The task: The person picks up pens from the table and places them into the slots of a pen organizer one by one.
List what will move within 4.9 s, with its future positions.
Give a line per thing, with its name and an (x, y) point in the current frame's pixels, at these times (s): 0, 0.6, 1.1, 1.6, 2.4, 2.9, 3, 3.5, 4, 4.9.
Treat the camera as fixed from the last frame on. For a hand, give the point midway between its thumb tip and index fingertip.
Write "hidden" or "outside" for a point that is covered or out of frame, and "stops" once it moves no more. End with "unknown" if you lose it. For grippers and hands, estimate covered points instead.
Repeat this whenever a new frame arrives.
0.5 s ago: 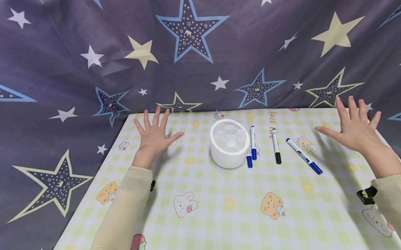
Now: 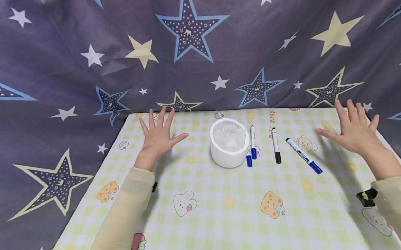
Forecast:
right hand: (321, 114) (320, 118) (319, 120) (316, 124) (310, 127) (304, 130) (303, 132) (298, 135) (294, 137) (292, 143)

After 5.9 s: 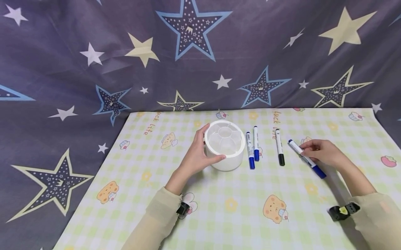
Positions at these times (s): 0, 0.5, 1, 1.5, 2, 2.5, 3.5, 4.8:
blue-capped marker: (307, 159) (304, 158) (298, 156) (294, 155) (291, 154) (286, 152) (277, 148) (265, 130)
right hand: (293, 149) (293, 147) (289, 146) (284, 145) (282, 143) (279, 143) (271, 139) (265, 124)

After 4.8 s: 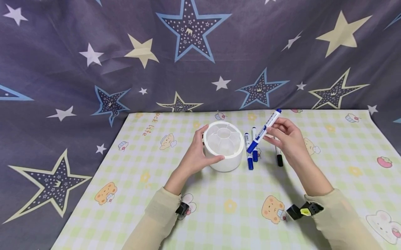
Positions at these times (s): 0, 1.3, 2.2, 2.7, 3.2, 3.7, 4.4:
blue-capped marker: (264, 131) (254, 132) (251, 134) (250, 136) (249, 136) (244, 137) (237, 146)
right hand: (263, 125) (254, 129) (251, 132) stops

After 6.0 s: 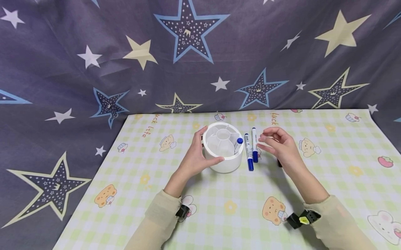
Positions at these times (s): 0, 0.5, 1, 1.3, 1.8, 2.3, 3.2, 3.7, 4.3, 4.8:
right hand: (257, 134) (261, 134) (270, 131) (274, 131) (278, 133) (278, 136) (272, 143) stops

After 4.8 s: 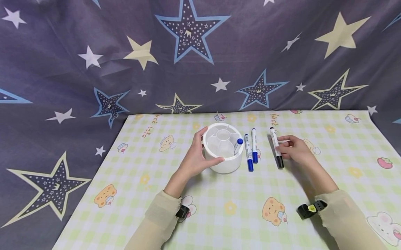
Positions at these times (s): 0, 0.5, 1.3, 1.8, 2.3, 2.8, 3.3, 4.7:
black-capped marker: (276, 147) (274, 146) (273, 145) (272, 143) (271, 141) (270, 140) (270, 138) (265, 129)
right hand: (270, 143) (268, 143) (267, 141) (266, 140) (266, 138) (264, 137) (266, 136) (260, 129)

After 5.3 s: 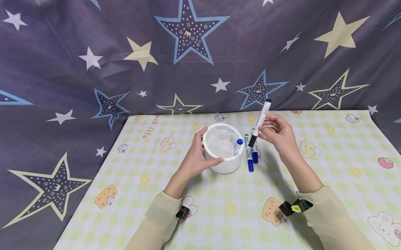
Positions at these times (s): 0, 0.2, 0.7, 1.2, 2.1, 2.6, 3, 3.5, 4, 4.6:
black-capped marker: (259, 123) (258, 122) (255, 119) (255, 117) (247, 122) (236, 135) stops
right hand: (255, 123) (254, 122) (251, 120) (250, 119) (243, 125) (240, 127) (242, 128) (245, 128) (248, 128) (251, 129)

